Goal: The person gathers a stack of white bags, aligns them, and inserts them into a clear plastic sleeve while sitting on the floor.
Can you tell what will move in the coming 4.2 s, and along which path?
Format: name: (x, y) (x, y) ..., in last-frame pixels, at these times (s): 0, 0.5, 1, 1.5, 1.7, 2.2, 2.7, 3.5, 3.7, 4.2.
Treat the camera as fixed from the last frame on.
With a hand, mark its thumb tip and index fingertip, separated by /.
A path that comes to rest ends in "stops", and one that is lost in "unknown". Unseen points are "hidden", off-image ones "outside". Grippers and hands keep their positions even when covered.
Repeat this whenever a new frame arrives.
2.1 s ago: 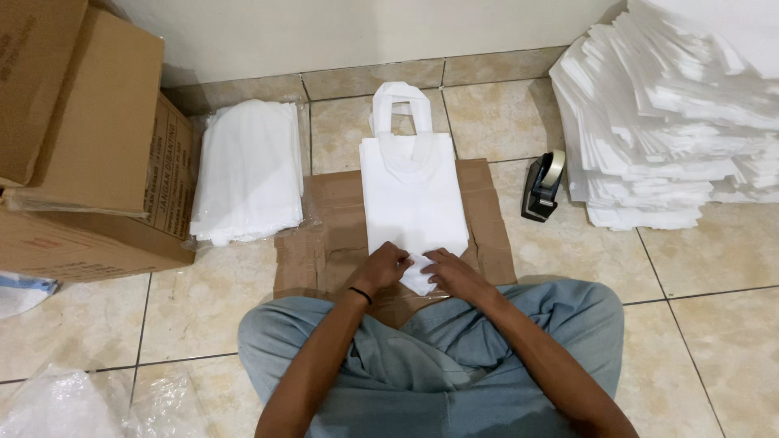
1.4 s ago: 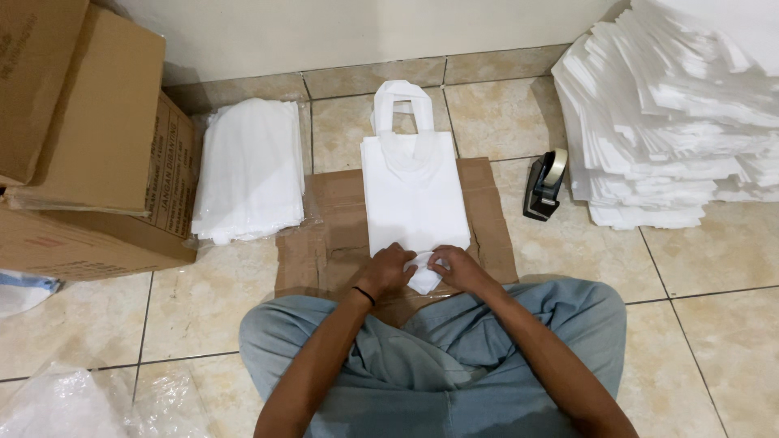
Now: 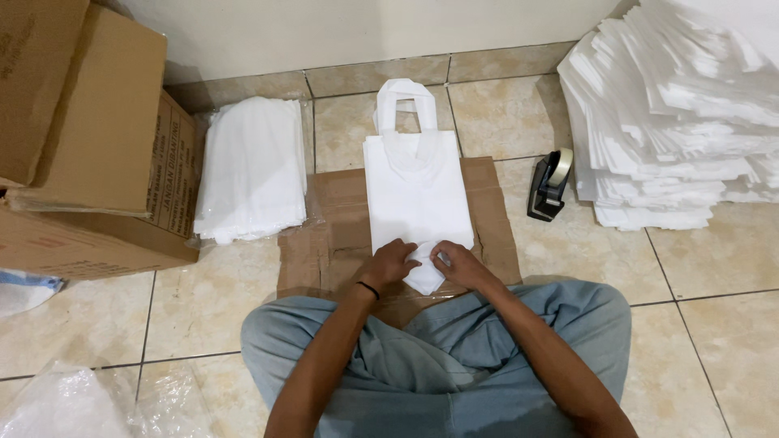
left hand: (419, 263)/(417, 248) (418, 246)/(416, 250) (418, 250)/(413, 257) (417, 247)/(410, 257) (418, 246)/(412, 255) (419, 255)/(414, 242) (419, 249)/(411, 237) (415, 247)/(413, 239) (415, 246)/(412, 236) (421, 251)/(416, 237)
right hand: (432, 260)/(432, 259) (433, 285)/(429, 273) (439, 250)/(436, 250) (428, 288)/(425, 277) (429, 270)/(428, 270) (428, 251)/(428, 247) (425, 290)/(425, 276) (431, 295)/(433, 278) (431, 284)/(431, 279) (430, 253)/(433, 246)

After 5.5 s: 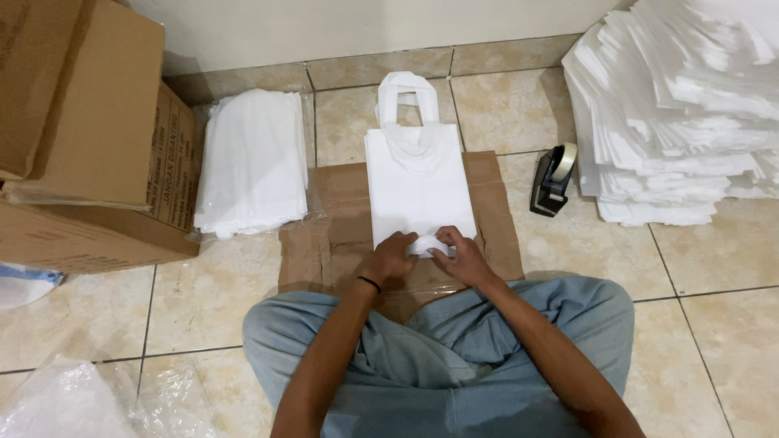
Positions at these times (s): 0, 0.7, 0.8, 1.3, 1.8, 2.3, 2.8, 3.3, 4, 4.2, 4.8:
stack of white tote bags: (419, 191) (418, 197) (419, 197) (391, 184) (364, 167) (363, 161) (360, 170) stops
white tote bag: hidden hidden hidden hidden hidden hidden outside outside (466, 223) (474, 243) (473, 224)
left hand: (420, 256)/(419, 238) (379, 267)/(382, 217) (379, 267)/(381, 217) (360, 251)/(356, 202) (334, 228)/(330, 185) (402, 191)/(407, 183) (726, 84)/(759, 42) outside (410, 103)/(392, 106) (430, 174)/(413, 157) (460, 224)/(457, 202)
right hand: (430, 252)/(435, 236) (457, 259)/(464, 206) (457, 260)/(465, 206) (434, 240)/(433, 194) (408, 222)/(406, 174) (469, 231)/(470, 213) outside outside (537, 132)/(543, 118) (521, 167)/(530, 159) (479, 231)/(495, 208)

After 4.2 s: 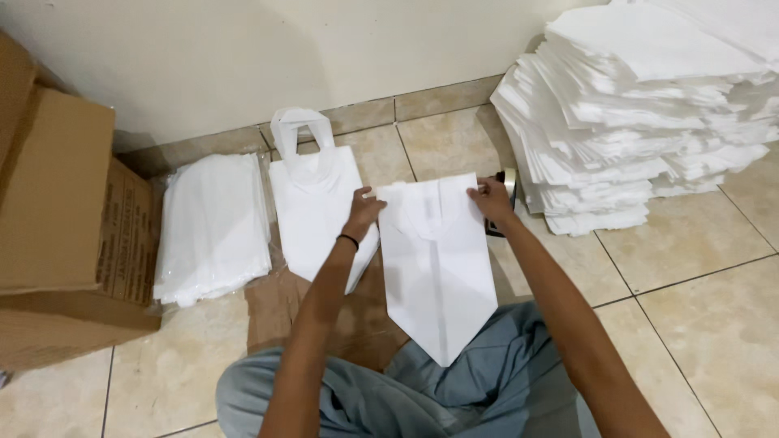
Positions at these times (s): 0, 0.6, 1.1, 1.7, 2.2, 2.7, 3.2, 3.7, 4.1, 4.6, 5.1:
white tote bag: (436, 262) (429, 242) (433, 230) (424, 211) (424, 211) (424, 211) (424, 211) (424, 170) hidden hidden hidden
white tote bag: hidden hidden hidden (650, 44) (706, 46) (494, 201) (434, 311) (435, 294) (428, 244) (425, 236) (430, 253)
left hand: (386, 203)/(370, 190) (418, 245)/(414, 225) (412, 215)/(412, 204) (602, 91)/(635, 45) (665, 31)/(645, 47) (431, 93)/(427, 83) (400, 234)/(400, 227) (399, 218)/(396, 216) (385, 178)/(375, 167) (407, 218)/(404, 205) (533, 113)/(538, 91)
right hand: (467, 187)/(474, 179) (438, 249)/(450, 227) (443, 226)/(453, 208) (668, 101)/(693, 51) (748, 76)/(773, 59) (574, 86)/(583, 74) (463, 215)/(462, 203) (456, 153)/(459, 167) (451, 177)/(456, 176) (472, 254)/(469, 244) (626, 106)/(632, 89)

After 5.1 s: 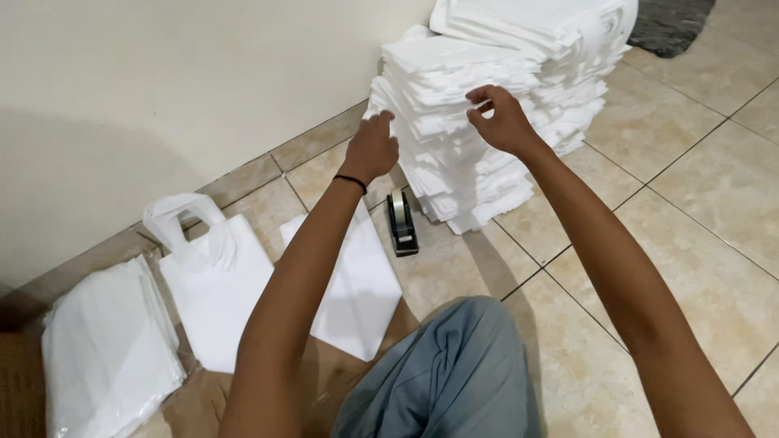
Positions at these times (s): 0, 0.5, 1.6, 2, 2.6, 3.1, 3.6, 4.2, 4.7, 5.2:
white tote bag: (355, 286) (355, 286) (355, 286) (355, 286) (355, 286) (340, 236) (326, 225) hidden hidden hidden
white tote bag: (444, 55) (451, 51) (314, 202) (340, 250) (391, 329) (394, 345) (388, 309) (366, 283) (357, 274) (359, 274)
left hand: (394, 141)/(392, 119) (412, 87)/(430, 71) (276, 89)/(280, 97) (258, 210)/(291, 210) (325, 290)/(307, 283) (323, 306)/(325, 309) (326, 275)/(317, 265) (312, 255)/(297, 242) (321, 341)/(318, 288) (327, 334)/(318, 279)
right hand: (469, 113)/(469, 96) (495, 87)/(477, 60) (353, 165)/(346, 150) (338, 202)/(357, 203) (381, 266)/(398, 256) (357, 242)/(373, 224) (353, 191)/(352, 195) (373, 246)/(370, 234) (413, 312)/(378, 260) (408, 308)/(379, 257)

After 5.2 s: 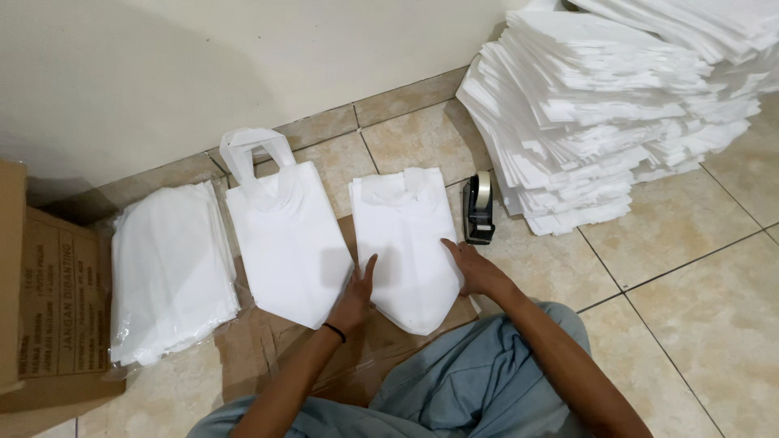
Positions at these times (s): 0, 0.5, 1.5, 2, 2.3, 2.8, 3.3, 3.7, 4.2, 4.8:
white tote bag: (407, 249) (388, 257) (388, 257) (388, 257) (388, 257) (390, 202) (389, 184) hidden hidden hidden
white tote bag: hidden (602, 29) (643, 24) (464, 249) (403, 285) (404, 305) (405, 289) (404, 249) (401, 253) (398, 251)
left hand: (373, 307)/(376, 250) (469, 154)/(464, 127) outside (441, 162)/(435, 98) (379, 208)/(359, 197) (377, 252)/(366, 238) (374, 224)/(362, 214) (359, 187)/(348, 179) (362, 312)/(358, 261) (355, 312)/(364, 263)
right hand: (461, 301)/(441, 240) (591, 126)/(593, 102) (726, 21)/outside (474, 84)/(455, 96) (405, 188)/(409, 191) (410, 187)/(441, 186) (428, 138)/(412, 160) (417, 147)/(405, 162) (466, 300)/(454, 244) (450, 305)/(443, 258)

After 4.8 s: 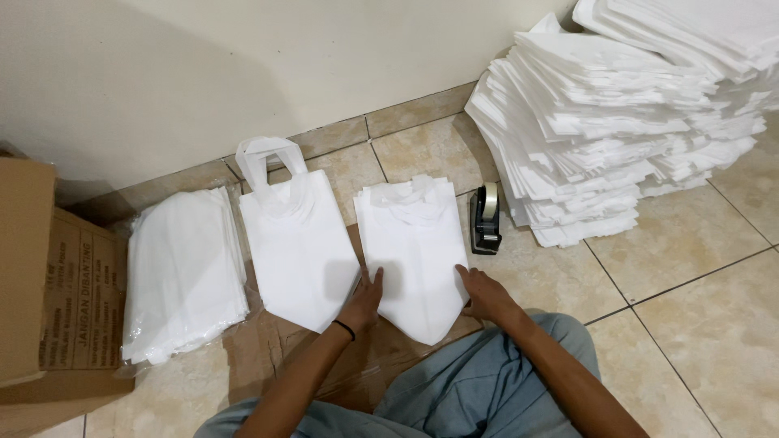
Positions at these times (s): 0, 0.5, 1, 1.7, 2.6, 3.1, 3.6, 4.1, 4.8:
white tote bag: (414, 258) (417, 259) (445, 270) (445, 270) (417, 227) (406, 210) (397, 208) (403, 195) hidden
white tote bag: hidden hidden (612, 54) (589, 122) (391, 310) (435, 345) (427, 317) (427, 301) (412, 257)
left hand: (368, 319)/(378, 271) (374, 303)/(384, 265) (548, 83)/(579, 41) (570, 45)/(558, 16) (342, 208)/(359, 203) (386, 276)/(378, 265) (371, 261)/(362, 245) (379, 244)/(369, 231) (374, 296)/(370, 266)
right hand: (464, 314)/(457, 267) (479, 310)/(476, 270) (653, 95)/(651, 50) (615, 131)/(656, 85) (438, 212)/(439, 198) (439, 241)/(450, 224) (422, 187)/(445, 199) (438, 163)/(432, 174) (457, 279)/(453, 252)

